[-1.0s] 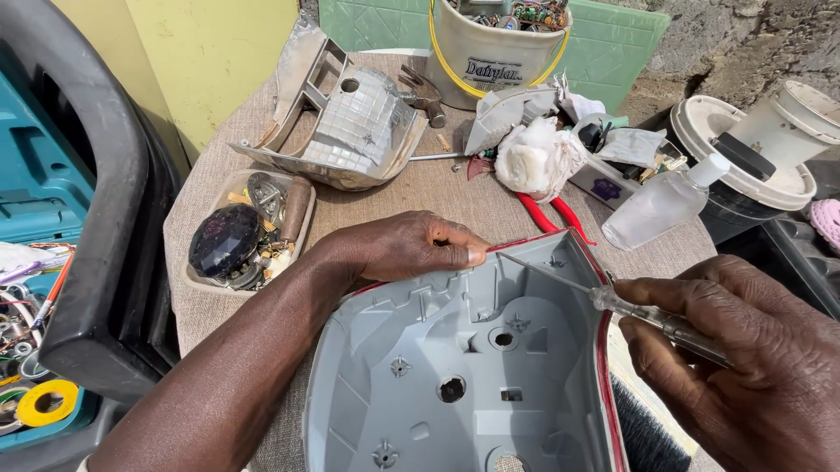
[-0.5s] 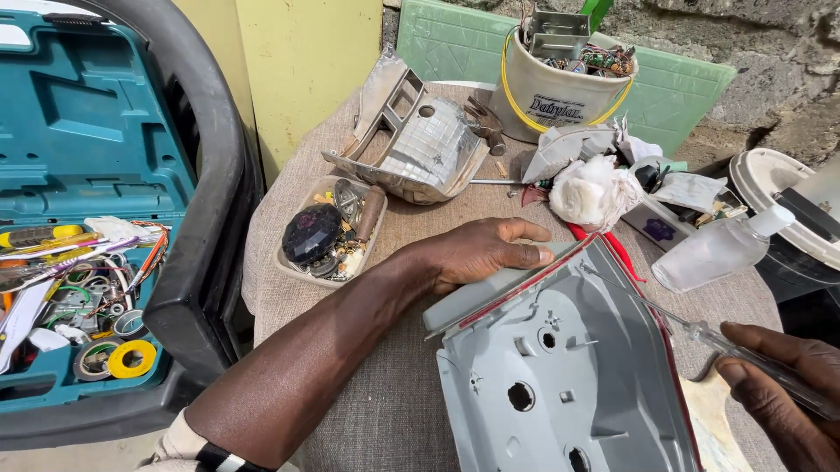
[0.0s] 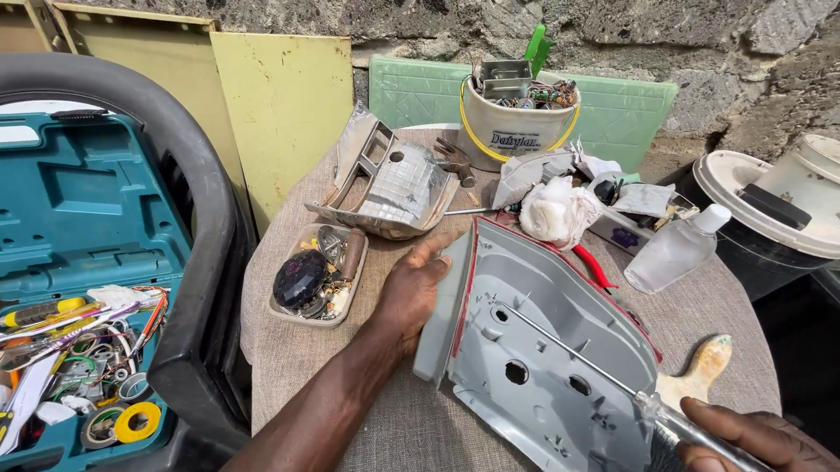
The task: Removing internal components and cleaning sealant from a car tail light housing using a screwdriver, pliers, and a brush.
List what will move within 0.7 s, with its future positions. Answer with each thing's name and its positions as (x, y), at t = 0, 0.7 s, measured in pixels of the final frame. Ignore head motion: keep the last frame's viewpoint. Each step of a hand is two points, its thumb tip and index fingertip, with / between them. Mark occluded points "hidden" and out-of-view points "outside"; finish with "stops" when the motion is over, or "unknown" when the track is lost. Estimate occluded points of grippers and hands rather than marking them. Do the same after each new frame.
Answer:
gray tail light housing with red rim: (545, 347) (501, 382)
clear-handled screwdriver: (646, 403) (577, 425)
left hand: (447, 263)/(459, 234) (377, 339)/(380, 305)
right hand: (685, 454)/(684, 400) outside/(609, 447)

